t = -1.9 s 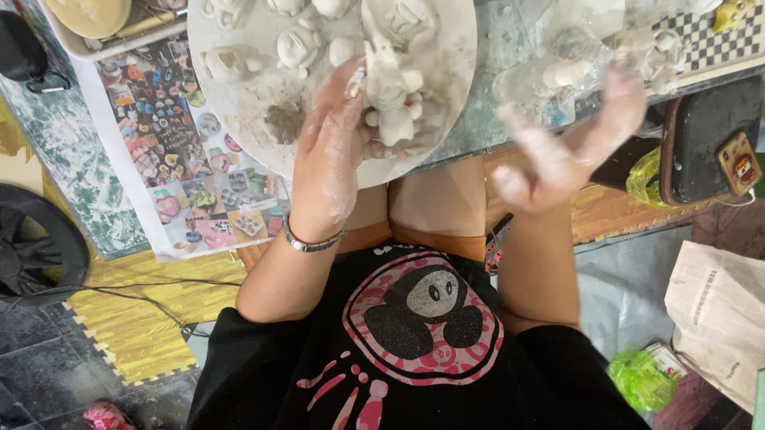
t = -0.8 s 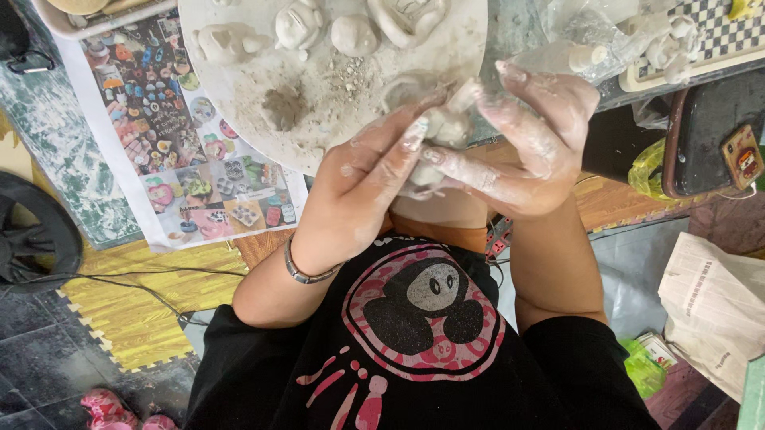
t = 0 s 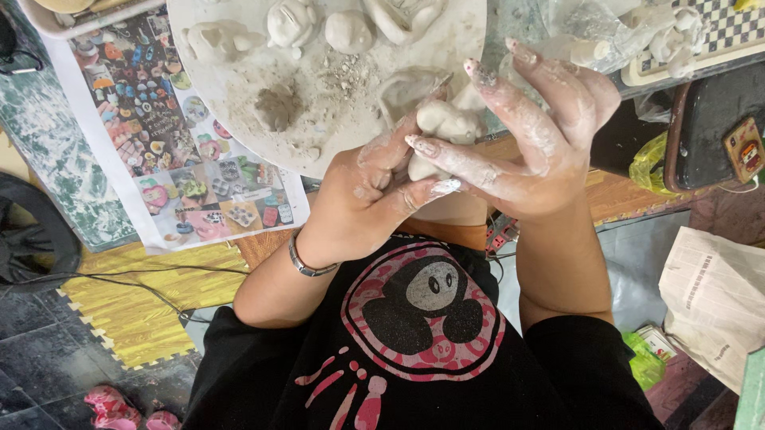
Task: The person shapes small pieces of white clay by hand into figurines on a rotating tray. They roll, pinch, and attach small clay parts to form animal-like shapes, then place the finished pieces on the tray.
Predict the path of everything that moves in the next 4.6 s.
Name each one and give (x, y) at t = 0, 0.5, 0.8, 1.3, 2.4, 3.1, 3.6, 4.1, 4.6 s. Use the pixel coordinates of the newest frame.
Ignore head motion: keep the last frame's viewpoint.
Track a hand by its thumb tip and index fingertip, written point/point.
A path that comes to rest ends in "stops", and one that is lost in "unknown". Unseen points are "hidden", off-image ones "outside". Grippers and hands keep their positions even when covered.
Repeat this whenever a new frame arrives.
crowned white clay figurine: (445, 129) (448, 132) (433, 125) (396, 104) (430, 108) (427, 104) (426, 105) (426, 104) (411, 101)
small clear spray bottle: (568, 51) (568, 51) (568, 51) (590, 59) (495, 170) (468, 170) (466, 168) (462, 171) (552, 71)
left hand: (429, 185)/(428, 110) (418, 194)/(426, 118) (405, 185)/(407, 108) (394, 155)/(378, 81) (414, 164)/(405, 97) (418, 157)/(406, 91) (418, 156)/(405, 94) (417, 155)/(404, 93) (389, 149)/(386, 88)
right hand: (427, 153)/(429, 129) (472, 181)/(507, 156) (554, 124)/(685, 96) (525, 78)/(620, 29) (450, 165)/(463, 128) (432, 171)/(446, 127) (429, 169)/(445, 126) (428, 173)/(447, 129) (515, 71)/(590, 37)

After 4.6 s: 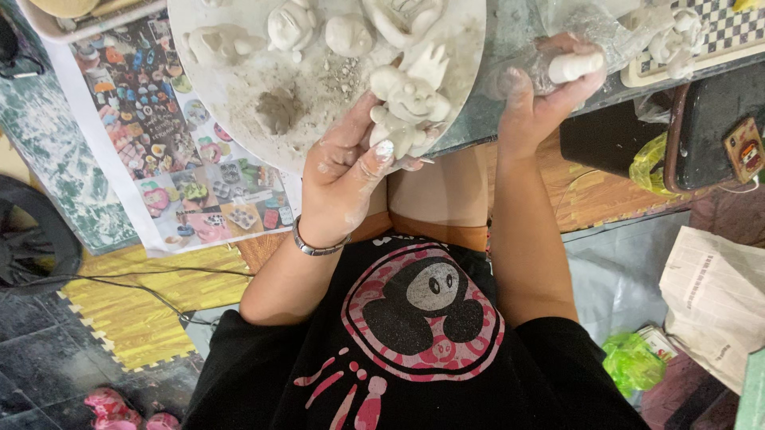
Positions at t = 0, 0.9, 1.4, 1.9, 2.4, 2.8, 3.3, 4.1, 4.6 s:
crowned white clay figurine: (408, 102) (438, 119) (428, 115) (416, 114) (437, 122) (423, 119) (429, 136) (436, 147) (440, 146)
small clear spray bottle: (547, 72) (522, 75) stops
left hand: (386, 149)/(383, 88) (417, 176)/(407, 116) (411, 169)/(399, 112) (397, 165)/(395, 103) (420, 180)/(407, 120) (401, 172)/(392, 116) (403, 186)/(401, 121) (428, 206)/(404, 138) (424, 202)/(406, 136)
right hand: (512, 72)/(586, 38) (430, 219)/(426, 134) (427, 214)/(421, 128) (451, 225)/(444, 147) (427, 221)/(419, 132) (427, 218)/(420, 140) (537, 187)/(513, 87) (476, 218)/(475, 139) (419, 234)/(416, 159)

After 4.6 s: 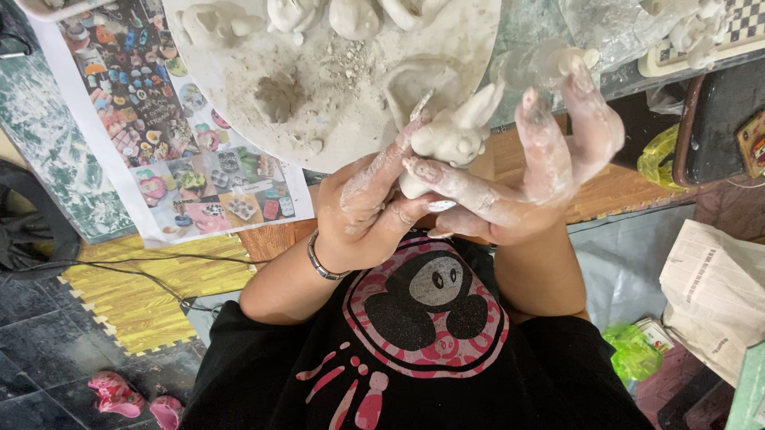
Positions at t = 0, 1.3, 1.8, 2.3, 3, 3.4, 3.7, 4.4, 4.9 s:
crowned white clay figurine: (449, 140) (439, 139) (443, 145) (473, 136) (444, 145) (448, 137) (442, 135) (421, 116) (433, 111)
left hand: (430, 199)/(413, 128) (417, 202)/(406, 127) (399, 201)/(416, 137) (428, 173)/(448, 142) (432, 180)/(399, 104) (408, 157)/(408, 107) (422, 158)/(409, 105) (376, 136)/(389, 104) (410, 146)/(403, 116)
right hand: (424, 232)/(424, 153) (512, 262)/(500, 181) (544, 224)/(583, 119) (548, 213)/(525, 67) (498, 125)/(516, 90) (504, 110)/(524, 69) (488, 119)/(506, 88) (599, 80)/(678, 30) (470, 172)/(532, 48)

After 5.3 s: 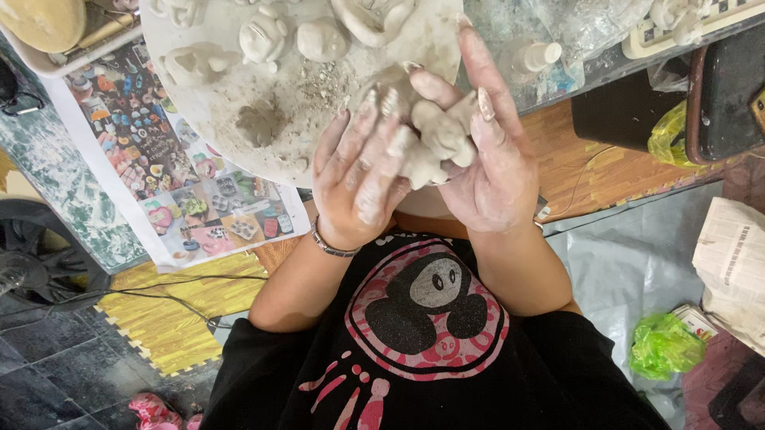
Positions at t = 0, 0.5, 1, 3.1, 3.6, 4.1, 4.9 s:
crowned white clay figurine: (438, 139) (435, 145) (460, 137) hidden hidden hidden hidden
kneaded lump of clay: (259, 123) (259, 123) (259, 123) (259, 123) (259, 123) (250, 155) (453, 138)
left hand: (427, 165)/(403, 129) (358, 179)/(355, 106) (365, 167)/(373, 131) (237, 200)/(210, 153) (294, 150)/(240, 116) (248, 168)/(252, 133) (293, 172)/(278, 161)
right hand: (491, 111)/(470, 41) (483, 118)/(472, 37) (514, 103)/(507, 20) outside (510, 159)/(512, 147) (405, 182)/(413, 130) (425, 165)/(442, 107)

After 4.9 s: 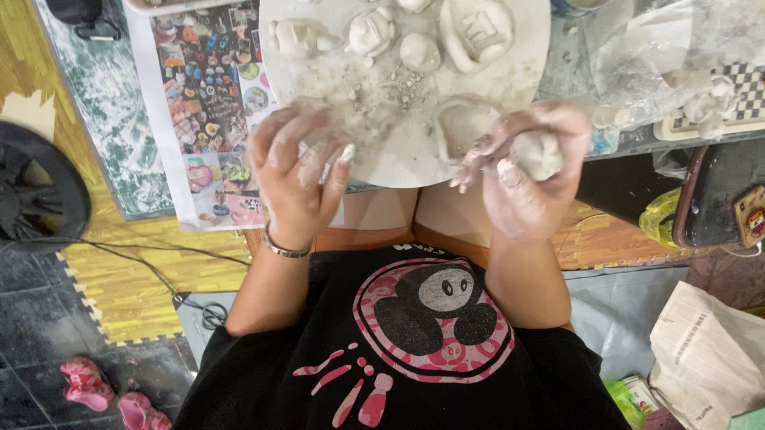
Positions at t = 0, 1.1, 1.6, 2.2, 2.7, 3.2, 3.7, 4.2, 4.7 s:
kneaded lump of clay: (537, 155) (525, 148) (440, 190) (428, 175) (428, 155) (433, 182) (445, 166) (427, 161) (408, 145)
left hand: (355, 155)/(346, 141) (395, 175)/(372, 126) (431, 169)/(410, 67) (418, 164)/(418, 126) (415, 149)/(414, 117) (456, 204)/(416, 135) (474, 181)/(436, 123) (457, 174)/(425, 114) (412, 153)/(407, 128)
right hand: (507, 173)/(537, 125) (538, 124)/(512, 138) (460, 221)/(477, 126) (430, 209)/(444, 93) (405, 181)/(438, 139) (460, 163)/(423, 164) (486, 144)/(444, 130) (443, 144)/(435, 139) (405, 135)/(408, 163)

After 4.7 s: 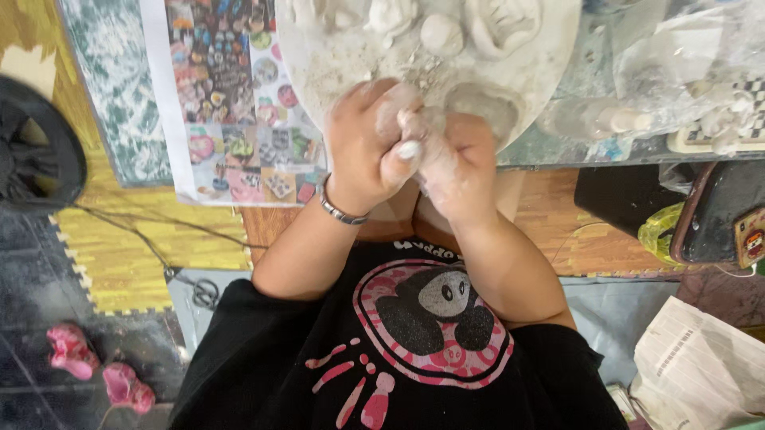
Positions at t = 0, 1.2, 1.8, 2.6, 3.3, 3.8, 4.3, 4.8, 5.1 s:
kneaded lump of clay: (418, 137) (445, 128) (437, 168) (417, 147) (364, 121) (396, 144) (454, 174) (457, 169) (446, 156)
small piece of clay: hidden hidden hidden (462, 147) (501, 95) (502, 82) (520, 66) stops
left hand: (422, 146)/(418, 119) (450, 172)/(432, 102) (479, 198)/(434, 128) (442, 141)/(417, 141) (393, 99)/(391, 134) (378, 87)/(392, 137) (453, 133)/(448, 175) (447, 141)/(454, 174) (428, 122)/(447, 142)
right hand: (416, 126)/(416, 156) (417, 132)/(442, 136) (449, 131)/(446, 149) (490, 135)/(448, 133) (480, 102)/(517, 87) (473, 100)/(522, 74) (427, 198)/(486, 68) (438, 203)/(440, 122) (431, 186)/(437, 121)

